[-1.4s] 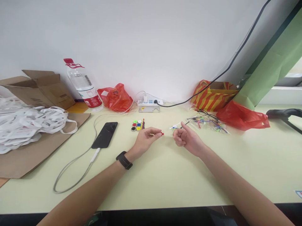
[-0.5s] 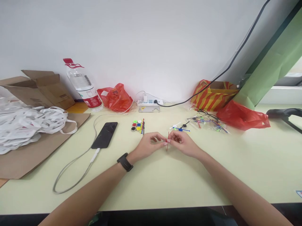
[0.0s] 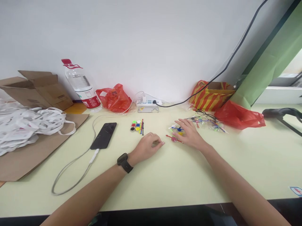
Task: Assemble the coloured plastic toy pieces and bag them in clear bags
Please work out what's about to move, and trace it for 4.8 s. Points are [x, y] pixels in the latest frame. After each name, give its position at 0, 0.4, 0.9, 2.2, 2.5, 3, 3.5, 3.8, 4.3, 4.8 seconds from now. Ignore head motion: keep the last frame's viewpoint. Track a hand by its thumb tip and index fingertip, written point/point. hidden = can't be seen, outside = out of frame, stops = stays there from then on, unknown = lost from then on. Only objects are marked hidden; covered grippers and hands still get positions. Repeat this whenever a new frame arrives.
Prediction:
red plastic stick-and-disc toy: [173, 139] [175, 134] hidden [162, 152] [159, 148] [157, 149] [156, 150] [156, 150] [156, 153] [156, 155]
blue plastic stick-and-disc toy: [179, 129] [173, 134] [164, 140] [167, 144] [166, 144] [163, 142] [163, 142] [161, 142] hidden hidden
white plastic stick-and-disc toy: [173, 126] [168, 133] [160, 142] hidden [162, 143] [159, 144] stops
black plastic stick-and-disc toy: [176, 129] [170, 132] [162, 135] hidden hidden [167, 138] [165, 139] [163, 139] stops
green plastic stick-and-disc toy: hidden [172, 131] [170, 143] [171, 148] [171, 147] [171, 140] [172, 149] hidden hidden hidden
yellow plastic stick-and-disc toy: [180, 133] [176, 138] [169, 146] [176, 151] [177, 150] [176, 150] hidden hidden hidden hidden
left hand: [164, 143]/[162, 146] [163, 142]/[166, 140] [166, 145]/[165, 130] [164, 142]/[166, 137] [169, 153]/[172, 140] [167, 150]/[170, 138] [164, 141]/[166, 140] [163, 136]/[165, 140] stops
right hand: [174, 134]/[174, 123] [170, 137]/[169, 129] [162, 149]/[159, 135] [168, 139]/[166, 137] [170, 153]/[167, 142] [169, 141]/[168, 133] [165, 148]/[164, 151] [164, 150]/[162, 151] [165, 150]/[165, 153] [158, 158]/[158, 157]

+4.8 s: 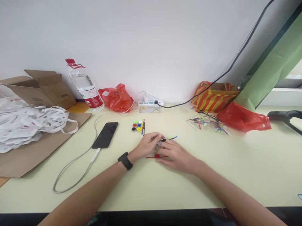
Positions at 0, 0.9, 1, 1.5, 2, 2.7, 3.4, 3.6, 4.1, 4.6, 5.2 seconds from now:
red plastic stick-and-disc toy: [157, 156] [166, 149] [166, 151] [170, 148] [169, 150] [171, 152] [169, 149] [168, 149] [169, 147] [164, 139] [162, 139]
blue plastic stick-and-disc toy: hidden hidden hidden [170, 141] [167, 144] [166, 144] [168, 140] [168, 139] [168, 138] [166, 133] [165, 136]
black plastic stick-and-disc toy: [163, 140] [166, 141] [166, 141] [169, 139] [169, 141] hidden hidden hidden hidden hidden [160, 134]
green plastic stick-and-disc toy: hidden [174, 147] [174, 147] [174, 143] [172, 145] [171, 142] [173, 139] stops
yellow plastic stick-and-disc toy: hidden [177, 160] [178, 160] [178, 150] [175, 151] [168, 154] [167, 151] [168, 153] [172, 149] [168, 141] [168, 142]
clear plastic bag: hidden hidden hidden hidden hidden hidden hidden hidden [190, 114] [186, 117] [166, 176]
left hand: [163, 135]/[166, 141] [168, 146]/[166, 146] [167, 148]/[165, 148] [168, 149]/[170, 145] [171, 155]/[172, 138] [176, 172]/[176, 152] [172, 157]/[175, 146] [170, 154]/[175, 144] [168, 147]/[174, 146] [168, 143]/[171, 135] [154, 165]/[154, 166]
right hand: [159, 159]/[159, 158] [168, 147]/[169, 152] [167, 148]/[169, 153] [176, 134]/[178, 140] [170, 136]/[171, 136] [172, 131]/[173, 137] [184, 119]/[183, 116] [184, 118]/[184, 116] [187, 119]/[188, 110] [210, 128]/[205, 125] [192, 176]/[185, 176]

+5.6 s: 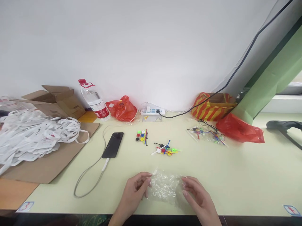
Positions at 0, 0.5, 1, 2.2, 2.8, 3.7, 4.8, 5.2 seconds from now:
clear plastic bag: [165, 187] [167, 191] [165, 183] [159, 203] [153, 188] [163, 122] [161, 113] [159, 112]
left hand: [151, 177]/[152, 177] [154, 179]/[154, 180] [157, 182]/[153, 168] [156, 181]/[157, 176] [140, 166]/[141, 172] [164, 132]/[166, 120] [154, 112]/[148, 118] [156, 113]/[157, 108]
right hand: [186, 190]/[182, 181] [192, 188]/[185, 181] [181, 192]/[178, 176] [169, 186]/[167, 182] [163, 196]/[163, 173] [173, 118]/[168, 111] [168, 115]/[171, 122] [167, 122]/[166, 125]

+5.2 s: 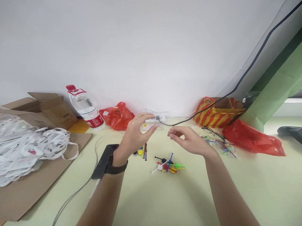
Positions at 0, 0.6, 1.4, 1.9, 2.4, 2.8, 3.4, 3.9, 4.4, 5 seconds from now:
blue plastic stick-and-disc toy: [170, 162] [170, 162] [170, 162] [170, 162] [170, 162] [170, 162] [170, 162] [170, 162] [171, 161] [176, 143]
clear plastic bag: [160, 124] [161, 126] [168, 125] [169, 132] [165, 137] [164, 144] [167, 138] [165, 139] [162, 146] [162, 148]
left hand: [157, 126]/[158, 119] [158, 128]/[156, 114] [168, 129]/[168, 119] [170, 141]/[170, 137] [167, 152]/[178, 137] [165, 182]/[183, 153] [170, 151]/[173, 149] [156, 135]/[158, 135] [156, 141]/[161, 143] [157, 140]/[160, 143]
right hand: [171, 136]/[170, 140] [174, 135]/[170, 137] [181, 136]/[176, 136] [180, 134]/[175, 136] [177, 138]/[173, 136] [180, 159]/[163, 138] [173, 155]/[163, 131] [180, 146]/[168, 126] [171, 156]/[170, 154] [179, 138]/[178, 137]

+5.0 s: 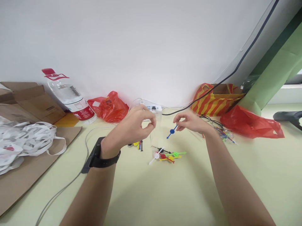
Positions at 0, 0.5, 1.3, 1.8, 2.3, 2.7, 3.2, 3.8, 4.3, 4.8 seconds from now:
blue plastic stick-and-disc toy: [172, 131] [174, 109] [167, 120] [167, 119] [169, 121] [162, 131] [154, 142] hidden hidden [162, 137]
white plastic stick-and-disc toy: [157, 156] [157, 156] [157, 156] [157, 156] [157, 156] [157, 156] [157, 156] [158, 152] [172, 107] [174, 107]
clear plastic bag: [157, 134] [158, 140] [160, 141] [159, 141] [160, 141] [159, 138] [157, 136] [153, 139] [156, 131] [162, 131]
left hand: [150, 125]/[154, 129] [155, 134]/[160, 140] [154, 137]/[158, 146] [154, 136]/[156, 144] [153, 138]/[157, 146] [153, 134]/[158, 141] [151, 128]/[155, 136] [152, 127]/[157, 130] [158, 129]/[161, 131] [160, 130]/[164, 134]
right hand: [176, 125]/[175, 125] [186, 103]/[185, 102] [176, 113]/[174, 112] [178, 112]/[174, 111] [176, 112]/[172, 111] [168, 119]/[164, 120] [167, 116]/[166, 121] [166, 147]/[164, 148] [183, 105]/[182, 103] [180, 98]/[181, 99]

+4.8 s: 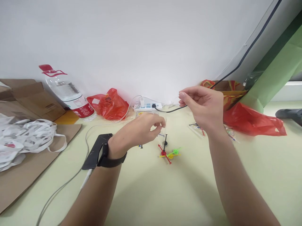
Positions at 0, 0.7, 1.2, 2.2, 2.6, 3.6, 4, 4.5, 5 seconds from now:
blue plastic stick-and-disc toy: [162, 134] [159, 140] [161, 139] [153, 136] [162, 127] [159, 137] [158, 138] [157, 134] [158, 136]
white plastic stick-and-disc toy: [174, 102] [164, 116] hidden hidden hidden hidden hidden hidden hidden
black plastic stick-and-disc toy: [166, 143] [166, 143] [166, 143] [165, 145] [176, 129] [168, 115] [162, 133] stops
clear plastic bag: [161, 128] [162, 132] [163, 131] [154, 128] [159, 124] [162, 129] [161, 131] stops
left hand: [159, 127]/[163, 131] [163, 129]/[166, 135] [158, 129]/[161, 129] [153, 119]/[154, 122] [153, 119]/[154, 124] [161, 126]/[163, 130] [161, 126]/[162, 130] [158, 120]/[159, 123] [159, 123]/[160, 127]
right hand: [180, 94]/[181, 95] [170, 109]/[164, 108] [168, 117]/[164, 117] [167, 141]/[167, 139] [175, 124]/[177, 125] [176, 107]/[170, 107] [171, 114]/[163, 108] [180, 147]/[177, 146] [181, 142]/[177, 143]

